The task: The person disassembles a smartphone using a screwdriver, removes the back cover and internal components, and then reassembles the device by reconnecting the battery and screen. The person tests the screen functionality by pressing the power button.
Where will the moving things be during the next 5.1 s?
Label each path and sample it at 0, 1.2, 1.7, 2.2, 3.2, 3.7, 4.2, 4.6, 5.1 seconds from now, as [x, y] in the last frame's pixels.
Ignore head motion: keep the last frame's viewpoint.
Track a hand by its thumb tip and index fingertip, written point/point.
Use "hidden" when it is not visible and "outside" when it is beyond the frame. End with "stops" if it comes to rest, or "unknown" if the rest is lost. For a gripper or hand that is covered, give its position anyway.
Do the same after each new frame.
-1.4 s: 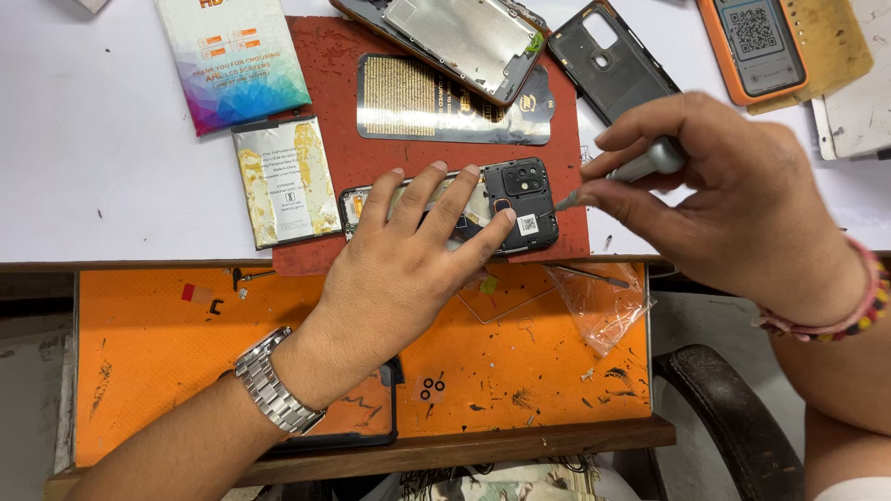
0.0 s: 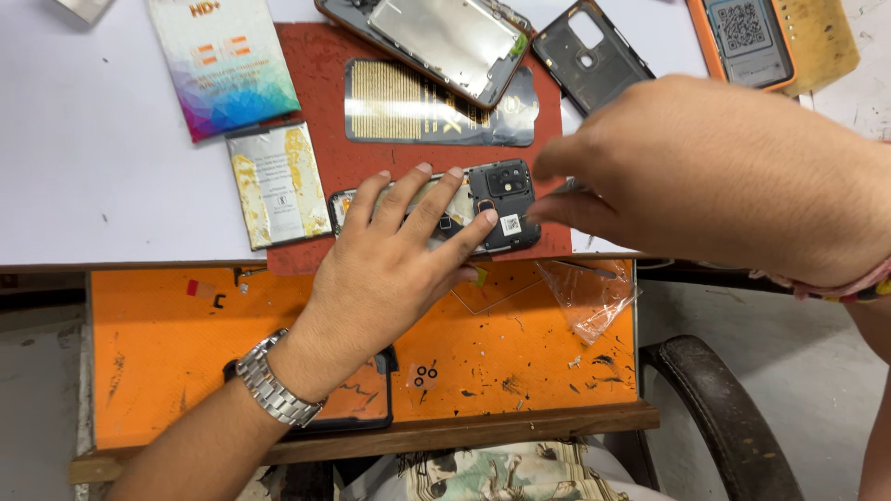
silver precision screwdriver: [564, 191] [540, 213] [498, 210] [577, 152] [525, 242] hidden hidden hidden hidden
opened phone with green board and flex cable: [434, 210] [435, 221] stops
left hand: [471, 278]/[487, 217] [475, 284]/[486, 226] [470, 247]/[464, 206] [407, 186]/[404, 168] [415, 195]/[412, 174] stops
right hand: [578, 216]/[584, 190] [574, 222]/[553, 206] [554, 234]/[537, 205] [579, 168]/[593, 158] [535, 261]/[550, 234] [547, 276]/[530, 231] [586, 277]/[545, 243] [540, 279]/[512, 227] [556, 285]/[534, 232]

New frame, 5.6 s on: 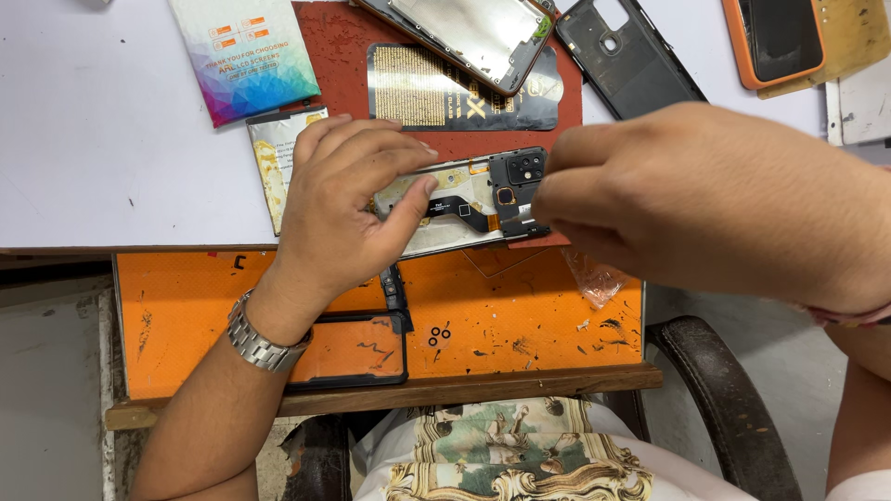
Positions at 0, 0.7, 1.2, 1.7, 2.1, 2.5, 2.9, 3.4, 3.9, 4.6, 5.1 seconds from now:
silver precision screwdriver: [529, 213] [518, 130] [648, 186] [620, 176] [524, 236] [517, 231] [629, 199] [668, 176] [646, 250] [556, 310] [542, 312]
small black motherboard cover: [518, 192] [518, 192] [518, 192] [518, 192] [513, 181] [509, 172] [573, 157] [598, 168] stops
left hand: [431, 186]/[431, 169] [424, 164]/[421, 153] [445, 207]/[439, 173] [463, 272]/[463, 204] [466, 271]/[464, 211] [465, 274]/[466, 208] [466, 269]/[468, 203] [463, 264]/[466, 194] [461, 263]/[465, 191] [469, 263]/[473, 177] [467, 264]/[471, 177]
right hand: [584, 261]/[559, 218] [511, 152]/[524, 124] [622, 191]/[640, 175] [602, 198]/[589, 210] [527, 264]/[500, 221] [524, 253]/[521, 213] [600, 189]/[606, 170] [632, 169]/[637, 160] [587, 275]/[547, 218] [514, 335]/[517, 225] [499, 330]/[517, 225]

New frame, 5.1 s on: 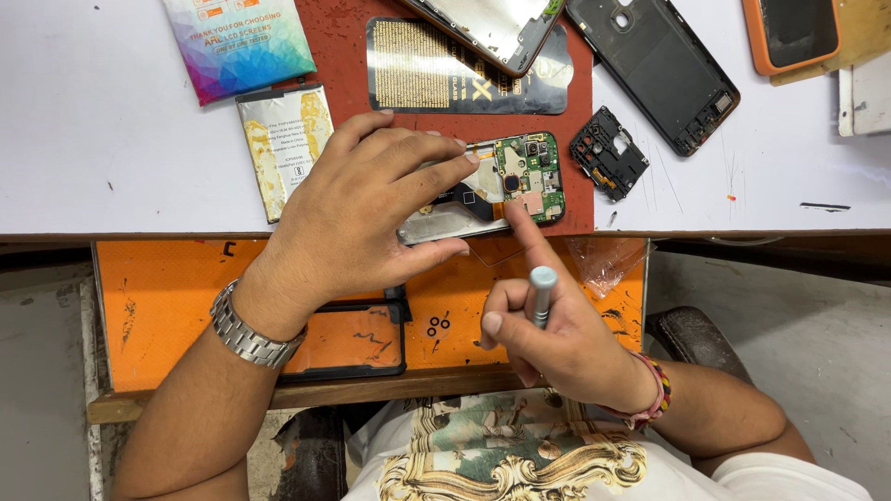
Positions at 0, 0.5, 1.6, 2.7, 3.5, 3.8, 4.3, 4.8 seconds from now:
silver precision screwdriver: [540, 302] [554, 288] [563, 281] [520, 325] [534, 237] [522, 215] [516, 201] [511, 196]
left hand: [466, 253]/[472, 164] [466, 251]/[472, 161] [467, 254]/[471, 167] [463, 254]/[468, 170] [459, 236]/[461, 182] stops
right hand: [497, 320]/[516, 214] [510, 293]/[513, 210] [520, 293]/[520, 202] [476, 342]/[511, 222] [521, 243]/[513, 211] [527, 230]/[514, 200] [511, 217]/[521, 195] [509, 216]/[526, 196]

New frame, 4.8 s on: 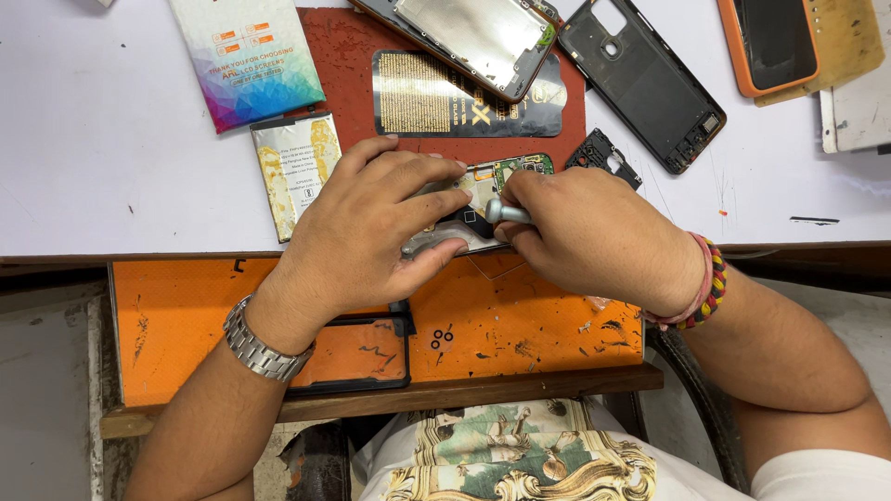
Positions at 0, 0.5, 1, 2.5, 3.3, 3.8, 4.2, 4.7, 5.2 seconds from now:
silver precision screwdriver: [511, 213] [509, 213] [517, 224] [492, 365] [516, 369] stops
opened phone with green board and flex cable: [459, 207] [458, 208] [457, 209] [460, 211] [460, 211] [460, 211] [460, 211] [460, 207] [524, 225]
brown-edged phone housing with silver plate: [462, 28] [462, 28] [462, 28] [462, 28] [462, 28] [531, 9] [673, 46] [663, 65] [663, 65]
left hand: [460, 248]/[462, 198] [458, 250]/[462, 199] [457, 242]/[450, 209] [328, 124]/[324, 76] [347, 128]/[358, 101] [361, 131]/[375, 108] [425, 194]/[426, 141] [464, 260]/[469, 159] [521, 293]/[491, 192]
right hand: [509, 232]/[525, 212] [504, 231]/[523, 218] [507, 248]/[503, 212] [499, 373]/[483, 362] [526, 130]/[552, 38] [558, 80]/outside [678, 123]/[744, 53] [616, 243]/[622, 220] [542, 276]/[519, 241]

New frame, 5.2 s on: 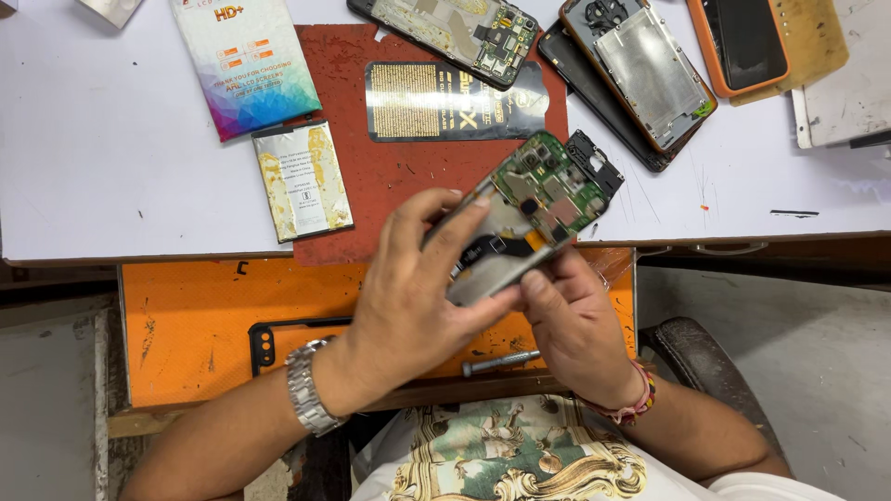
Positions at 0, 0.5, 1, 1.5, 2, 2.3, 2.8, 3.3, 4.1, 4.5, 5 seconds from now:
opened phone with green board and flex cable: [515, 225] [507, 284] [505, 267] [505, 266] [502, 267] [501, 264] [516, 279] [507, 304] [515, 337] [516, 245] [534, 241]
black phone chassis with dark circuit board: [448, 24] [448, 24] [448, 24] [448, 24] [448, 24] [448, 24] [448, 24] [462, 29] [440, 69] [430, 225] [469, 257]
left hand: [516, 293]/[483, 194] [486, 254]/[493, 217] [479, 262]/[480, 227] [485, 278]/[476, 235] [481, 275]/[477, 236] [472, 265]/[468, 226] [472, 244]/[472, 193] [437, 52]/outside [464, 37]/[428, 18] [440, 206]/[422, 152] [463, 243]/[382, 137]
right hand: [536, 277]/[514, 244] [548, 278]/[526, 243] [516, 300]/[534, 279] [520, 293]/[536, 266] [559, 287]/[560, 249] [548, 313]/[544, 297] [567, 329]/[559, 319] [561, 351]/[555, 334] [573, 362]/[567, 360] [544, 288]/[541, 283] [542, 288]/[537, 276]

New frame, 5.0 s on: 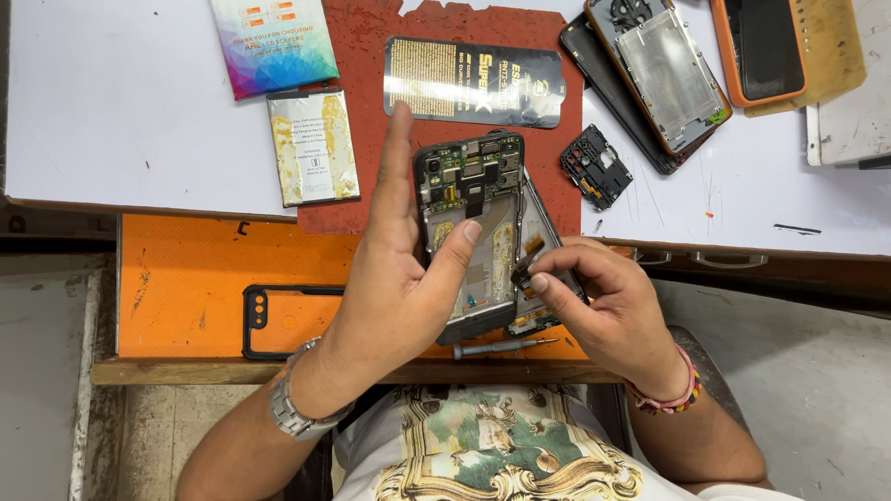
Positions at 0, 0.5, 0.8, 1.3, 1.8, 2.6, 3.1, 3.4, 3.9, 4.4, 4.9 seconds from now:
opened phone with green board and flex cable: [536, 237] [522, 220] [539, 231] [542, 229] [543, 241] [685, 264] [570, 370] [543, 375] [523, 373] [521, 362] [522, 372]
black phone chassis with dark circuit board: [471, 239] [457, 238] [438, 235] [442, 247] [433, 248] [438, 269] [471, 288] [470, 281] [462, 280] [453, 273] [451, 276]
left hand: [465, 230]/[395, 114] [447, 228]/[383, 133] [441, 240]/[433, 170] [466, 239]/[470, 204] [457, 229]/[458, 196] [432, 251]/[435, 205] [474, 267]/[469, 208] [482, 273]/[447, 197] [471, 265]/[396, 186] [463, 254]/[398, 185] [449, 255]/[412, 209]
right hand: [538, 285]/[535, 273] [538, 281]/[537, 271] [567, 279]/[566, 271] [560, 288]/[569, 275] [572, 338]/[561, 258] [667, 274]/[687, 246] [583, 392]/[567, 370] [557, 389]/[534, 350] [534, 383]/[518, 340] [525, 368]/[506, 311] [526, 382]/[512, 346]

